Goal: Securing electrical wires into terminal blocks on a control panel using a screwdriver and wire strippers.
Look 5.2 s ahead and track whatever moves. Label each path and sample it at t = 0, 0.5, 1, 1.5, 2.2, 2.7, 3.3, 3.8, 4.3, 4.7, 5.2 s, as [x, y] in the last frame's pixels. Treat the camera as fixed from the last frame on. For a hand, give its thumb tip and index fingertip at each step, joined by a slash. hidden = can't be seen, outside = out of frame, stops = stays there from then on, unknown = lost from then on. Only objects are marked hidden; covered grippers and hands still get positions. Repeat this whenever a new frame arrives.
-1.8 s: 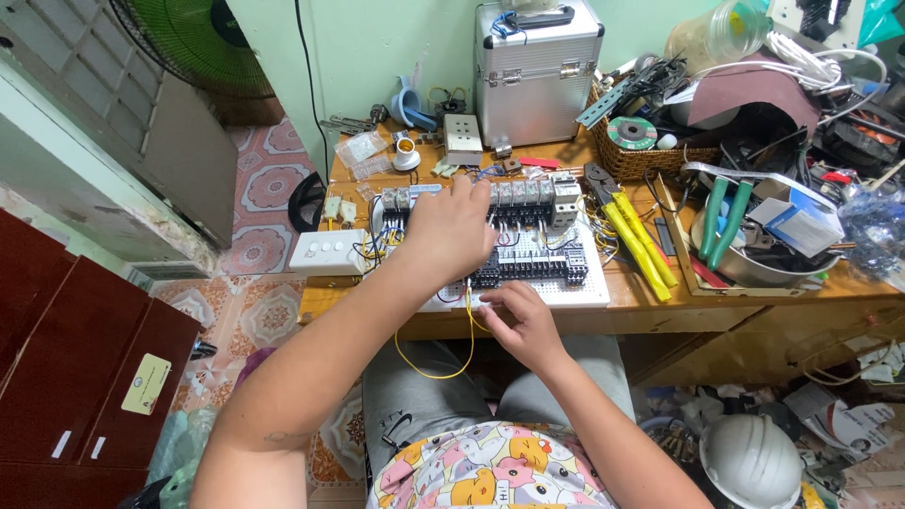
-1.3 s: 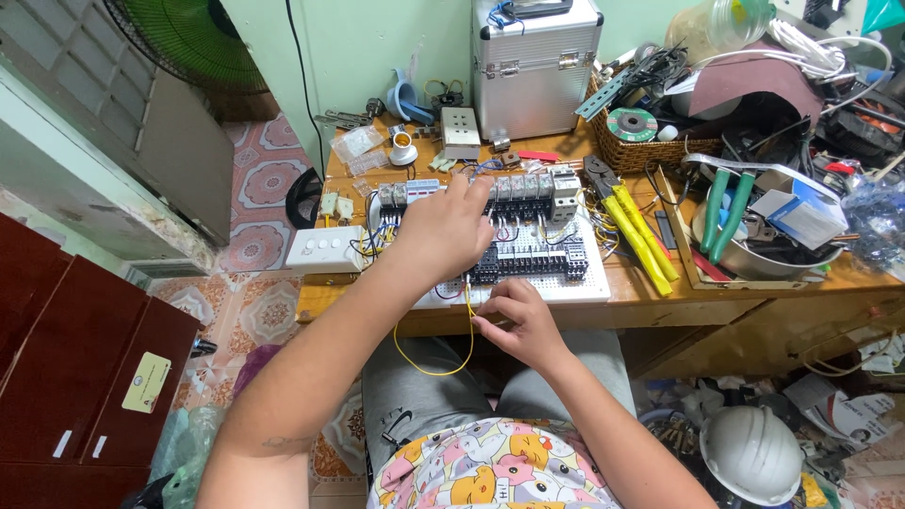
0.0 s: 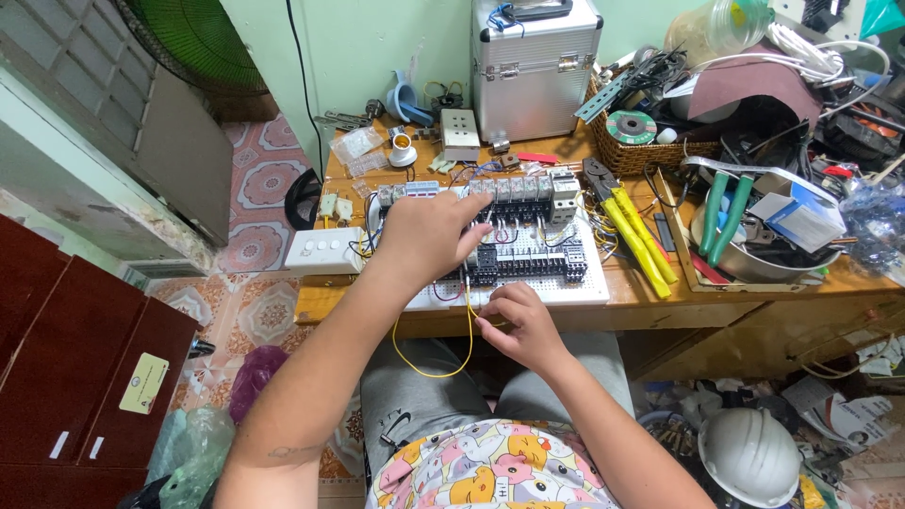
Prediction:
left hand: [480, 224]/[486, 194] [489, 224]/[493, 184] [481, 212]/[476, 172] [474, 228]/[475, 193] [470, 219]/[464, 197] [473, 221]/[461, 186] [478, 230]/[476, 163] [479, 229]/[478, 166] [474, 229]/[479, 185] [471, 232]/[470, 172] [475, 231]/[472, 173]

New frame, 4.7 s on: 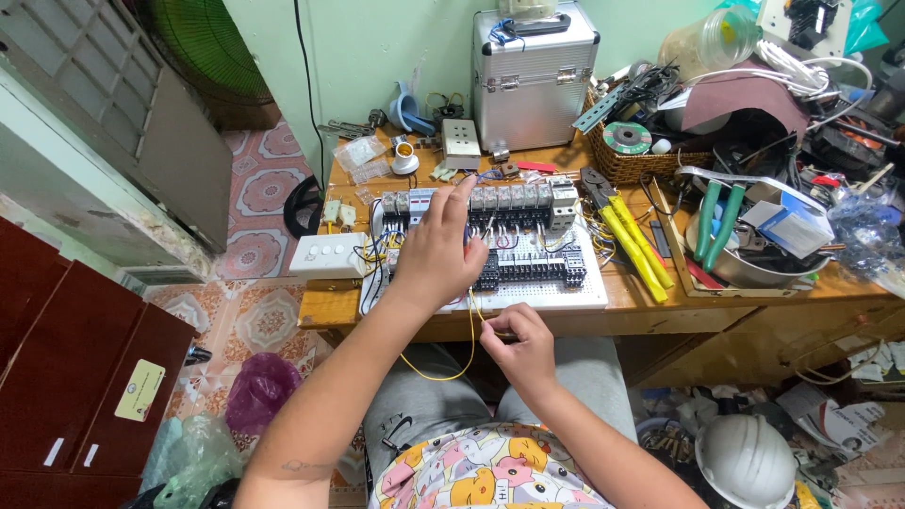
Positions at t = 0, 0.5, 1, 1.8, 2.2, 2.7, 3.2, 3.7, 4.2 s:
left hand: [474, 237]/[473, 179] [478, 236]/[475, 181] [472, 234]/[483, 186] [486, 230]/[482, 191] [492, 224]/[478, 197] [470, 226]/[475, 188] [485, 219]/[477, 189] [477, 217]/[468, 195] [490, 217]/[489, 185]
right hand: [484, 325]/[488, 326] [482, 322]/[488, 322] [467, 305]/[476, 309] [470, 306]/[479, 311] [470, 309]/[480, 315] [542, 298]/[543, 296] [592, 214]/[600, 220] [571, 208]/[580, 211] [466, 259]/[459, 246]

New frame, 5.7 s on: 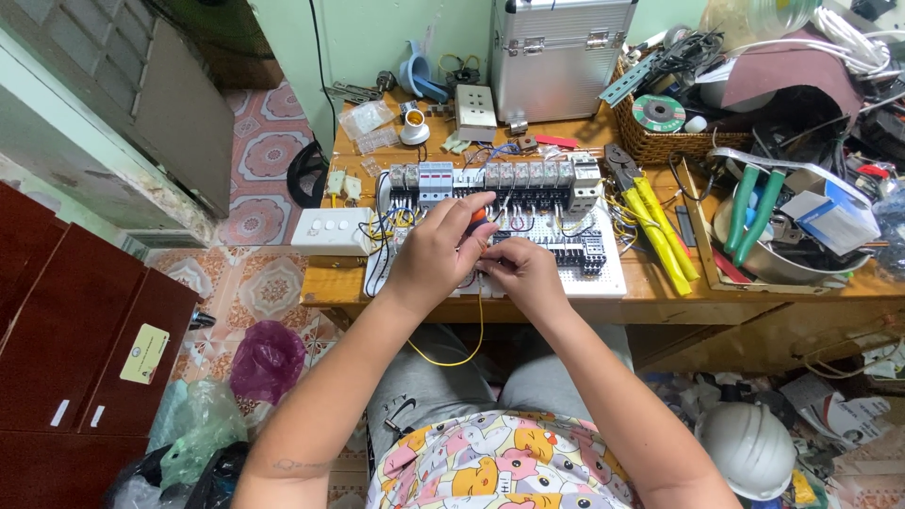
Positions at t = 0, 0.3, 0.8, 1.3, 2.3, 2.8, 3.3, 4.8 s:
orange and blue screwdriver: [478, 222] [480, 218] hidden hidden [506, 215] [479, 214] [420, 269] [462, 350]
metal screwdriver shaft: [479, 263] hidden hidden hidden hidden [478, 260] [467, 265] [491, 314]
yellow wire with white ferrule: [447, 365] [447, 365] [448, 364] [449, 362] [452, 363] [449, 361] [448, 350] [431, 351]
left hand: [491, 227]/[491, 196] [494, 216]/[494, 189] [496, 213]/[511, 175] [501, 221]/[508, 192] [510, 218]/[498, 211] [494, 213]/[489, 205] [414, 269]/[411, 261] [466, 357]/[478, 321]
right hand: [484, 262]/[482, 254] [495, 259]/[493, 249] [480, 313]/[483, 310] [483, 309]/[482, 312] [484, 311]/[483, 311] [486, 313]/[485, 313] [486, 314]/[488, 316] [501, 313]/[490, 298]

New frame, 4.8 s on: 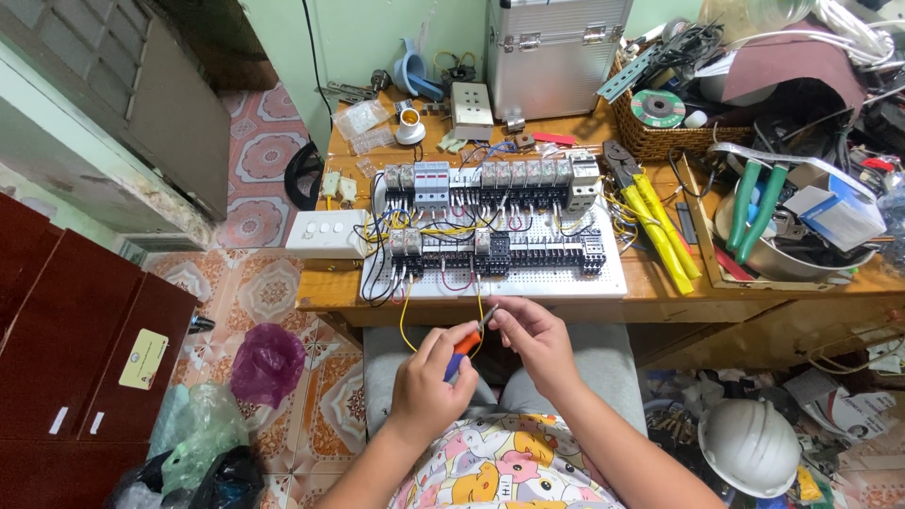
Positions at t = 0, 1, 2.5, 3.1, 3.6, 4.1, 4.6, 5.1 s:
orange and blue screwdriver: [458, 355] [461, 373] [471, 388] [467, 392] [474, 389] [484, 394] [486, 389] [453, 303]
metal screwdriver shaft: [488, 317] [564, 322] [509, 377] [510, 373] [511, 371] [513, 373] [515, 375] [502, 299]
left hand: [462, 361]/[474, 325] [486, 365]/[489, 356] [507, 394]/[493, 375] [500, 392]/[502, 385] [500, 387]/[499, 374] [512, 394]/[513, 364] [515, 390]/[507, 363] [465, 312]/[445, 281]
right hand: [498, 316]/[487, 301] [606, 298]/[598, 298] [537, 371]/[516, 370] [521, 375]/[497, 375] [537, 361]/[527, 359] [520, 388]/[515, 378] [535, 375]/[525, 369] [494, 302]/[491, 296]

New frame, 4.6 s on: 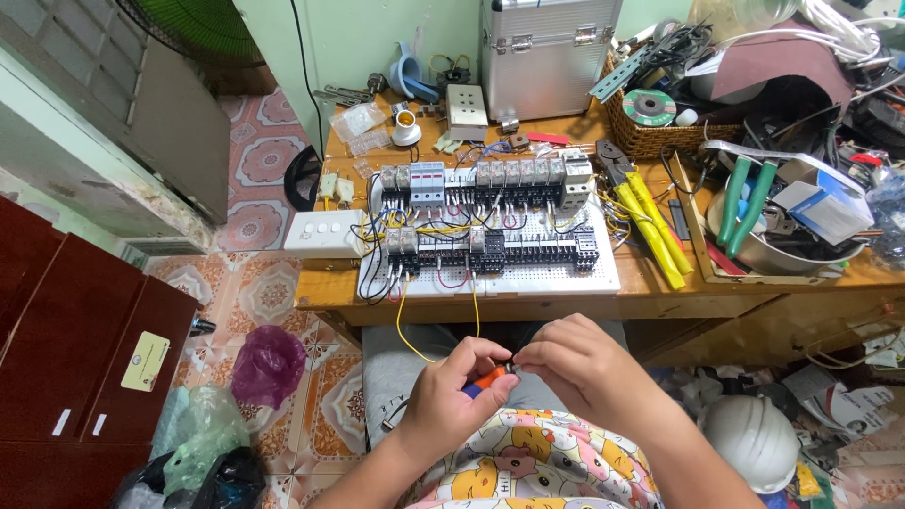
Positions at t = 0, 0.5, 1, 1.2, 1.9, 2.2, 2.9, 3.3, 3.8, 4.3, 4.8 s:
orange and blue screwdriver: [482, 382] [449, 298] [460, 237] [464, 237] [478, 242] [482, 233] [478, 243] hidden hidden hidden hidden
metal screwdriver shaft: [511, 368] [497, 294] [469, 266] [469, 266] hidden hidden hidden hidden hidden hidden hidden
yellow wire with white ferrule: [428, 359] [428, 359] [428, 359] [428, 359] [428, 359] [428, 359] [428, 359] [428, 359] [428, 359] [443, 364] [446, 364]
left hand: [510, 383]/[503, 357] [461, 307]/[442, 276] [459, 228]/[466, 200] [464, 225]/[478, 205] [483, 236]/[490, 221] [488, 227]/[479, 214] [497, 210]/[461, 215] [488, 224]/[477, 220] [486, 220]/[470, 214] [488, 217]/[473, 212] [492, 221]/[471, 220]
right hand: [530, 367]/[520, 361] [491, 298]/[488, 292] [478, 263]/[475, 256] [480, 264]/[476, 256] [485, 259]/[481, 247] [485, 258]/[482, 247] [467, 258]/[472, 261] [473, 258]/[478, 260] [489, 292]/[483, 282] [476, 307]/[476, 296] [472, 309]/[477, 300]

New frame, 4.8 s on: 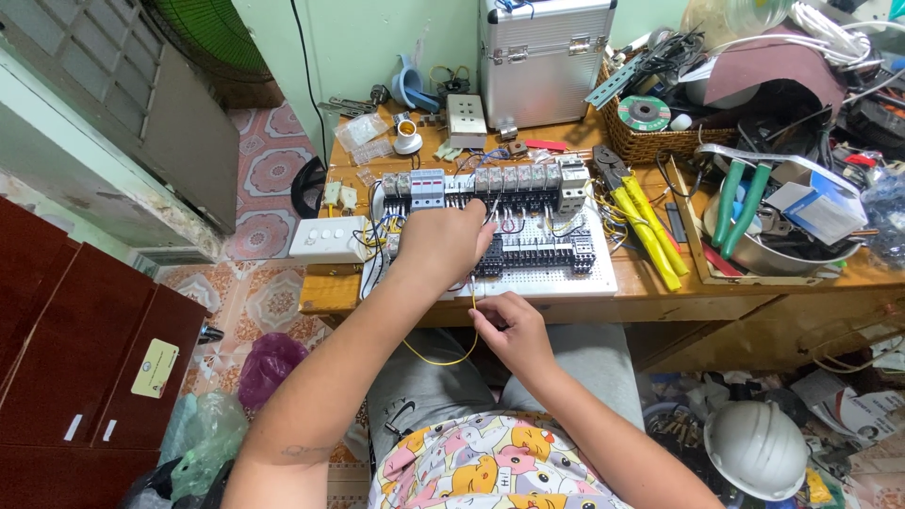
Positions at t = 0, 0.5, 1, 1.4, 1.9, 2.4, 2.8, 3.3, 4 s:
orange and blue screwdriver: hidden hidden hidden [467, 230] [452, 237] [441, 240] [445, 234] [449, 232] [460, 227]
yellow wire with white ferrule: [443, 363] [442, 363] [440, 365] [439, 367] [439, 370] [442, 374] [443, 384] [432, 380] [432, 380]
left hand: [488, 226]/[468, 225] [488, 228]/[473, 211] [480, 227]/[468, 199] [472, 232]/[467, 215] [471, 246]/[449, 217] [454, 241]/[432, 213] [459, 242]/[438, 202] [462, 240]/[445, 200] [475, 227]/[467, 201]
right hand: [471, 312]/[476, 304] [471, 312]/[475, 309] [473, 313]/[477, 317] [477, 319]/[479, 323] [478, 330]/[479, 334] [481, 342]/[482, 345] [484, 357]/[489, 366] [487, 359]/[483, 370] [488, 285]/[484, 263]

